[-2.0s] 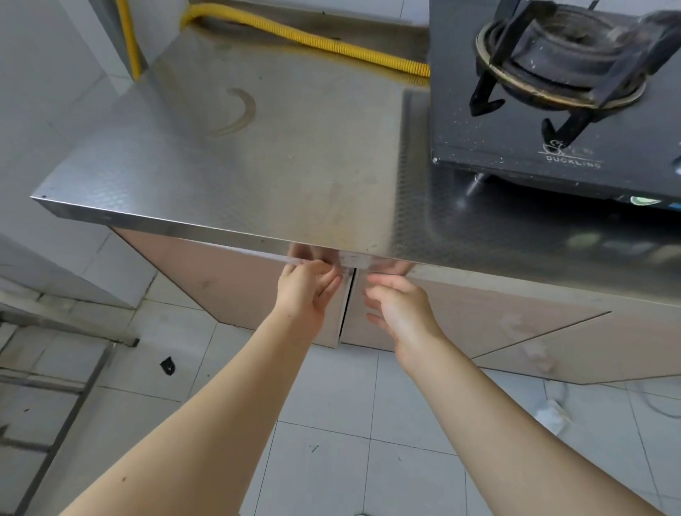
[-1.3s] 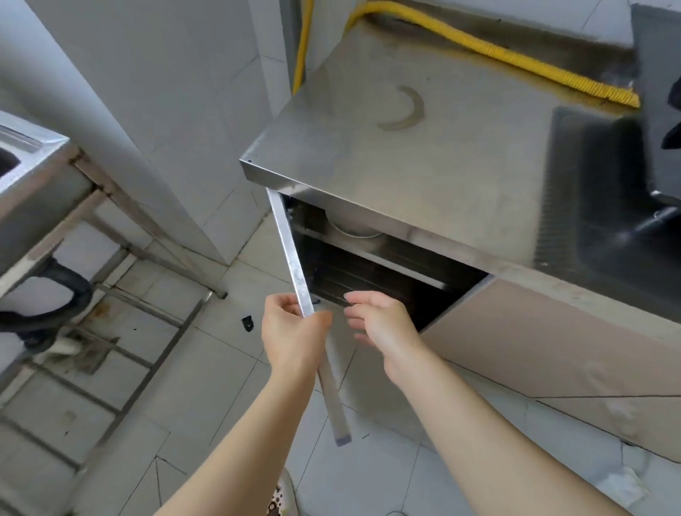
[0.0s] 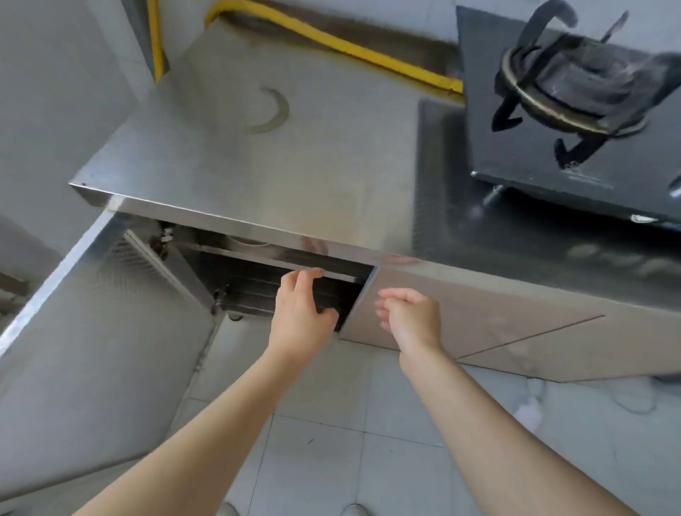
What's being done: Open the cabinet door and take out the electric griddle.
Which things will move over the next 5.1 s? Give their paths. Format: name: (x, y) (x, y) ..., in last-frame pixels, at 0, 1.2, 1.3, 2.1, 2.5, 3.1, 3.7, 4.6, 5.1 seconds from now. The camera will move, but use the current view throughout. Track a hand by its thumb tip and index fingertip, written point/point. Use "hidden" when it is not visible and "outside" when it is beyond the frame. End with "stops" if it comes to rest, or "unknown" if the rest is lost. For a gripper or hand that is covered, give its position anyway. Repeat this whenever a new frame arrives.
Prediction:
pinkish metal cabinet door: (473, 317) (475, 364) (484, 382) (562, 473) (519, 395) stops
round black electric griddle: hidden hidden hidden hidden hidden hidden (280, 260) (280, 244) (292, 263)
left hand: (325, 309)/(321, 268) (472, 429)/(450, 456) (504, 463)/(490, 486) (520, 385)/(516, 365) (384, 322)/(386, 296) (254, 291)/(253, 281) (265, 278)/(263, 267) (259, 258)/(246, 246) (262, 263)/(244, 255)
right hand: (391, 310)/(375, 296) (526, 395)/(555, 373) (548, 416)/(573, 390) (628, 423)/(636, 383) (456, 337)/(437, 318) (302, 305)/(286, 299) (304, 289)/(294, 288) (282, 244)/(289, 248) (306, 273)/(310, 272)

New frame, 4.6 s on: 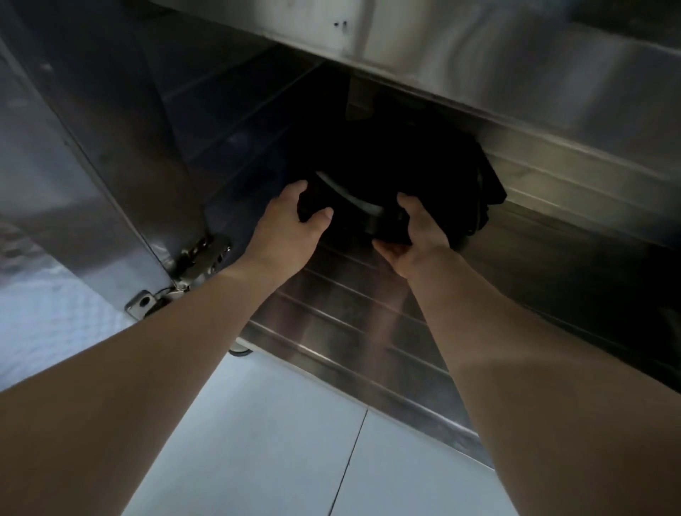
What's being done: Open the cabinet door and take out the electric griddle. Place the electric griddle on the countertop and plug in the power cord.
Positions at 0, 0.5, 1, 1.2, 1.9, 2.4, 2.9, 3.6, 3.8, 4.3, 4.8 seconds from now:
round black electric griddle: (388, 186) (420, 232) (436, 294) (433, 292) (433, 294) (434, 329) hidden hidden hidden hidden hidden
black power cord with plug: hidden hidden (436, 201) (436, 201) (436, 201) (404, 191) hidden hidden hidden hidden hidden
left hand: (329, 205)/(302, 175) (342, 204)/(295, 177) (374, 297)/(337, 268) (373, 298)/(336, 271) (391, 295)/(370, 295) (361, 345)/(350, 332) unknown
right hand: (390, 192)/(394, 215) (443, 274)/(441, 279) (524, 298)/(511, 297) (500, 265)/(488, 276) (487, 279)/(469, 288) (506, 313)/(486, 300) unknown

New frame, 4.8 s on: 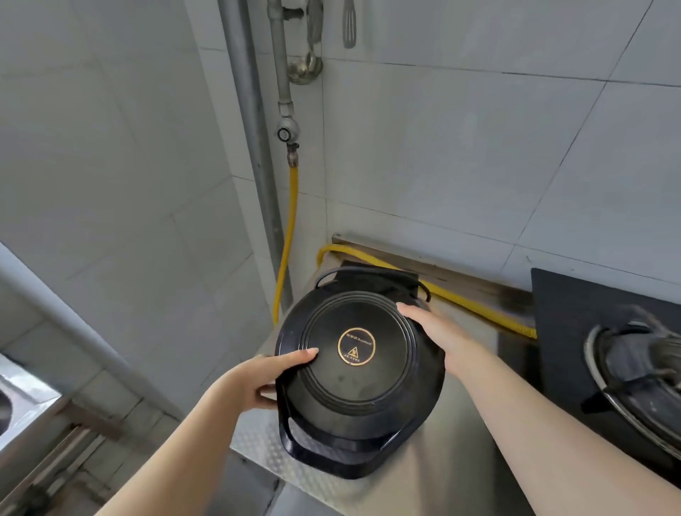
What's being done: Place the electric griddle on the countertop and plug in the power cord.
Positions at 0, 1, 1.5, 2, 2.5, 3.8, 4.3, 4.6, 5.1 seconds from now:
round black electric griddle: (358, 362) (354, 321) (354, 321) (354, 321) (354, 321) (354, 321) (354, 321) (354, 321) hidden
black power cord with plug: (372, 272) (363, 306) (367, 305) (354, 282) (361, 292) (406, 242) (441, 180) (513, 205) (531, 105)
left hand: (320, 353)/(303, 365) (328, 281)/(318, 300) (312, 289)/(322, 283) (323, 275)/(315, 266) (338, 247)/(336, 245) (367, 242)/(362, 235) (423, 161)/(426, 135) (460, 59)/(465, 37) outside
right hand: (392, 304)/(397, 303) (410, 307)/(408, 315) (390, 255)/(392, 255) (400, 246)/(395, 259) (405, 252)/(396, 252) (444, 261)/(439, 246) (443, 187)/(438, 183) (488, 60)/(502, 72) outside

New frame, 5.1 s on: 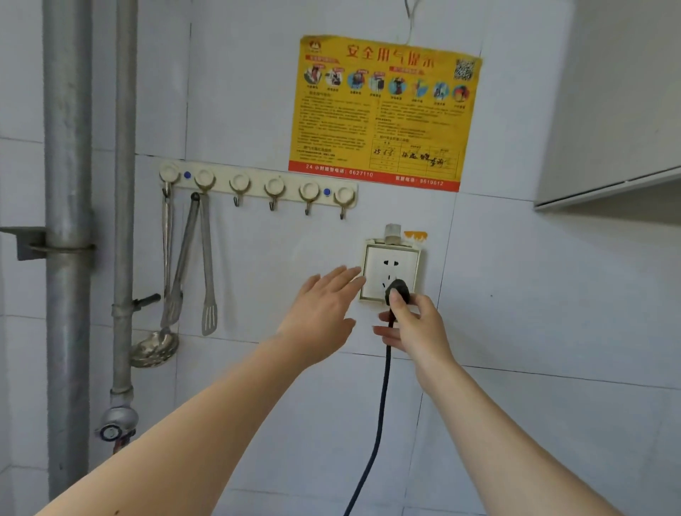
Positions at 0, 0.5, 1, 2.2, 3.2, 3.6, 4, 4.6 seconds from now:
black power cord with plug: (383, 404) (379, 377) (384, 372) (374, 418) (349, 475) stops
left hand: (353, 313)/(365, 268) (353, 320)/(372, 274) (350, 318)/(371, 273) (348, 322)/(370, 275) outside outside outside outside
right hand: (391, 288)/(392, 296) (390, 290)/(383, 294) (394, 284)/(386, 290) (389, 278)/(397, 307) outside outside outside outside

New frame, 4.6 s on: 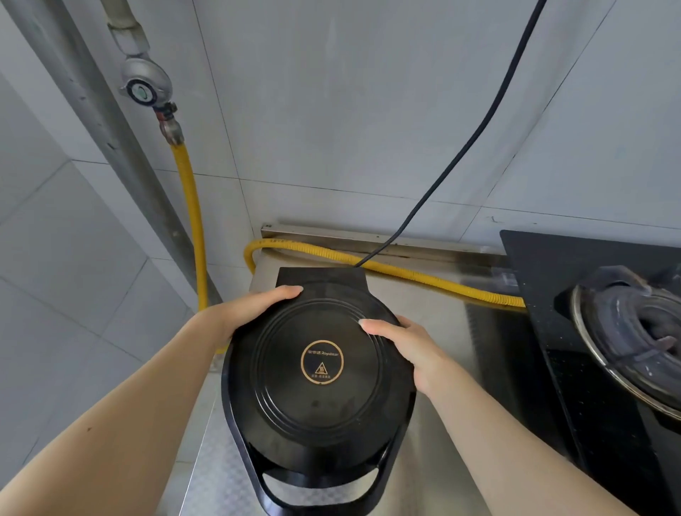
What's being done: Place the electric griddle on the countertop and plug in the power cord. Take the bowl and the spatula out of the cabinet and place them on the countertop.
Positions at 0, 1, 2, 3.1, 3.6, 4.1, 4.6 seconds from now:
white bowl with flower print: hidden hidden hidden hidden (313, 434) (310, 417) (325, 495)
left hand: (304, 288)/(293, 316) (278, 331)/(258, 313) (291, 360)/(265, 323) outside (301, 448)/(271, 431) (270, 426)/(277, 428) (284, 507)/(272, 493)
right hand: (358, 324)/(370, 319) (363, 330)/(375, 323) (400, 359)/(418, 335) outside (373, 462)/(369, 452) (339, 422)/(342, 404) (369, 483)/(358, 455)

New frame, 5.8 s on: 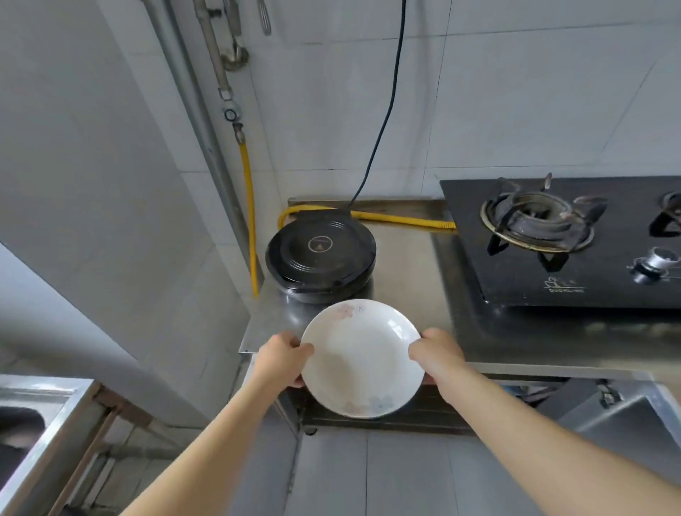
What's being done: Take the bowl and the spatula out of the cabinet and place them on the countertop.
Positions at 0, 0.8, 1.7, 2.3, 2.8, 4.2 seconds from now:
white bowl with flower print: (362, 357) (414, 273) (417, 242) (418, 244) (420, 243) hidden
left hand: (307, 348)/(303, 356) (372, 279)/(370, 273) (405, 258)/(390, 241) (402, 264)/(391, 246) (409, 265)/(392, 251) (397, 376)/(396, 370)
right hand: (417, 353)/(408, 346) (444, 299)/(446, 275) (431, 265)/(440, 255) (435, 272)/(438, 259) (432, 274)/(431, 272) (433, 383)/(426, 384)

